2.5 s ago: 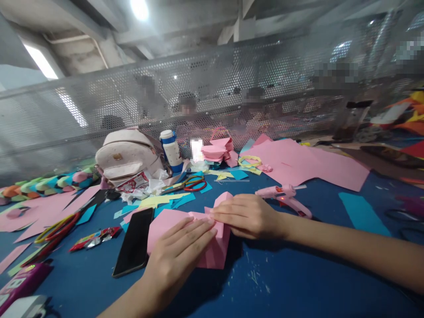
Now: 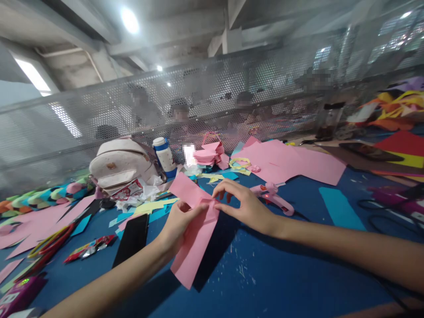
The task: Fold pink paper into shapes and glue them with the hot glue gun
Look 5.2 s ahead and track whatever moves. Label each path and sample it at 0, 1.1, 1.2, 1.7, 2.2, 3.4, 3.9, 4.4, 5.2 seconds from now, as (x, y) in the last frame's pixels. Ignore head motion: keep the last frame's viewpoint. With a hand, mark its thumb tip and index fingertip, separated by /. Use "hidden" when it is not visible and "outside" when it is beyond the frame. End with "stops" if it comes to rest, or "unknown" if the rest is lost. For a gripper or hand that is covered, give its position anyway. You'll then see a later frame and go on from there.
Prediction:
folded pink paper: (197, 230) (204, 218) (201, 215) (194, 203) (193, 199) (191, 198) (187, 204) (188, 203) (178, 198)
pink hot glue gun: (269, 193) (269, 193) (269, 193) (269, 193) (269, 193) (269, 193) (269, 193) (264, 186) (247, 188)
left hand: (209, 202)/(196, 211) (209, 198)/(206, 201) (206, 198)/(205, 200) (205, 200)/(198, 194) (200, 198)/(194, 198) (200, 200)/(193, 195) (188, 185)/(181, 184) (187, 188)/(182, 187) (180, 182)/(175, 183)
right hand: (214, 204)/(215, 199) (217, 192)/(220, 190) (217, 193)/(221, 188) (212, 195)/(214, 193) (208, 193)/(211, 193) (212, 190)/(216, 187) (284, 186)/(288, 210) (262, 191)/(262, 191) (247, 193)/(242, 187)

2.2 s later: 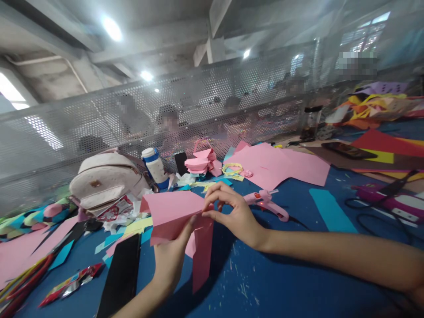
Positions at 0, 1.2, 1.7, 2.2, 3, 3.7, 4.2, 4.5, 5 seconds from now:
folded pink paper: (185, 219) (184, 218) (180, 224) (181, 222) (170, 217) (173, 219) (169, 232) (173, 234) (174, 233)
pink hot glue gun: (264, 200) (264, 200) (264, 200) (256, 193) (240, 196) (244, 191) stops
left hand: (193, 216)/(187, 215) (194, 219)/(185, 213) (179, 203)/(172, 201) (179, 205)/(174, 204) (171, 199)/(166, 200) (176, 200)/(172, 201) (175, 203)/(177, 205) (183, 200)/(182, 203) (185, 200)/(182, 207)
right hand: (201, 211)/(205, 211) (205, 208)/(209, 203) (277, 199)/(283, 224) (256, 200)/(255, 199) (241, 202)/(235, 195) (224, 188)/(223, 187) (185, 198)/(186, 199) (186, 196)/(190, 198) (188, 195)/(191, 196)

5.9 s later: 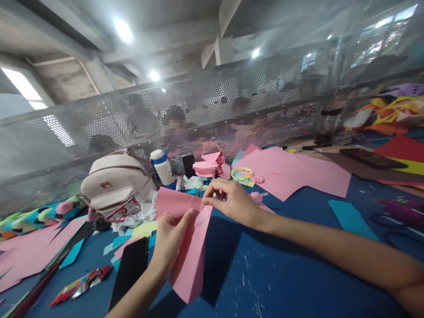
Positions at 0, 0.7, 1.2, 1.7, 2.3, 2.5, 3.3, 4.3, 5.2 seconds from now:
folded pink paper: (191, 238) (188, 256) (183, 263) (194, 246) (214, 280) (209, 277) (212, 277) (185, 251) (176, 258)
left hand: (196, 211)/(194, 230) (195, 209)/(192, 209) (191, 210)/(187, 210) (175, 205)/(169, 201) (192, 224)/(194, 227) (186, 220)/(187, 225) (192, 225)/(195, 225) (193, 212)/(191, 215) (197, 218)/(186, 231)
right hand: (203, 200)/(206, 202) (201, 207)/(205, 210) (200, 208)/(207, 212) (204, 205)/(204, 204) (200, 223)/(199, 226) (201, 225)/(199, 220) (201, 219)/(201, 222) (201, 203)/(207, 207) (200, 209)/(201, 209)

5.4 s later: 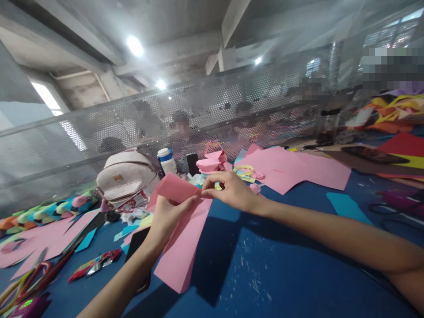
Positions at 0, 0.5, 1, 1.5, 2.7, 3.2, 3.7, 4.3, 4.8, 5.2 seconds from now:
pink hot glue gun: (256, 189) (256, 189) (254, 194) (266, 178) (254, 187) (255, 186) (258, 188) (263, 188) (254, 188) (254, 186)
left hand: (200, 195)/(194, 196) (200, 195)/(194, 193) (201, 202)/(193, 199) (199, 200)/(192, 199) (200, 207)/(194, 203) (199, 209)/(194, 204) (199, 207)/(193, 205) (198, 206)/(192, 204) (201, 209)/(194, 205) (201, 208)/(196, 205)
right hand: (202, 191)/(203, 194) (233, 191)/(239, 199) (264, 205)/(259, 199) (264, 185)/(261, 195) (258, 200)/(261, 210) (259, 200)/(268, 212) (265, 201)/(276, 215) (269, 202)/(277, 214) (260, 202)/(276, 217) (260, 201)/(269, 213)

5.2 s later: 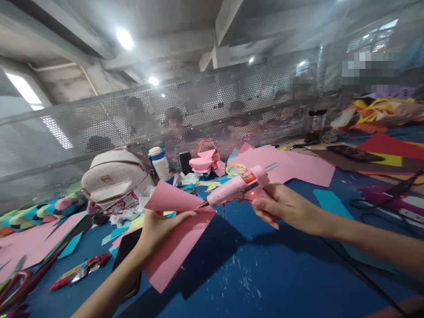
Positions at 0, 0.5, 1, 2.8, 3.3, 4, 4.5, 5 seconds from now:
folded pink paper: (177, 233) (177, 233) (173, 231) (177, 245) (219, 230) (212, 215) (208, 214) (208, 218)
pink hot glue gun: (244, 185) (245, 185) (248, 186) (259, 190) stops
left hand: (192, 209)/(187, 205) (193, 210)/(185, 205) (189, 207)/(183, 204) (201, 222)/(190, 217) (218, 253)/(218, 230) (210, 223)/(208, 205) (205, 215)/(203, 215) (204, 221)/(201, 222)
right hand: (249, 200)/(259, 211) (250, 200)/(260, 211) (254, 200)/(266, 214) (286, 204)/(281, 194) (225, 230)/(212, 214) (219, 222)/(214, 211) (213, 216)/(218, 216) (213, 218)/(213, 214)

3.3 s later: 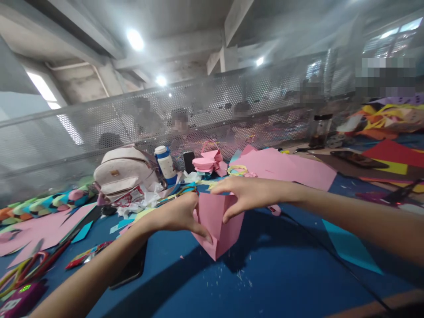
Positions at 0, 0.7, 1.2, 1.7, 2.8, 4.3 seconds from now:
folded pink paper: (217, 223) (211, 209) (207, 208) (208, 212) (209, 214) (206, 216)
left hand: (215, 241)/(216, 223) (209, 215)/(208, 201) (205, 208)/(203, 209) (204, 214)/(201, 215) (205, 214)/(202, 216) (205, 210)/(203, 210)
right hand: (221, 222)/(211, 208) (217, 215)/(213, 206) (211, 210)/(217, 211) (211, 212)/(212, 209) (210, 211)/(212, 208) (208, 208)/(206, 210)

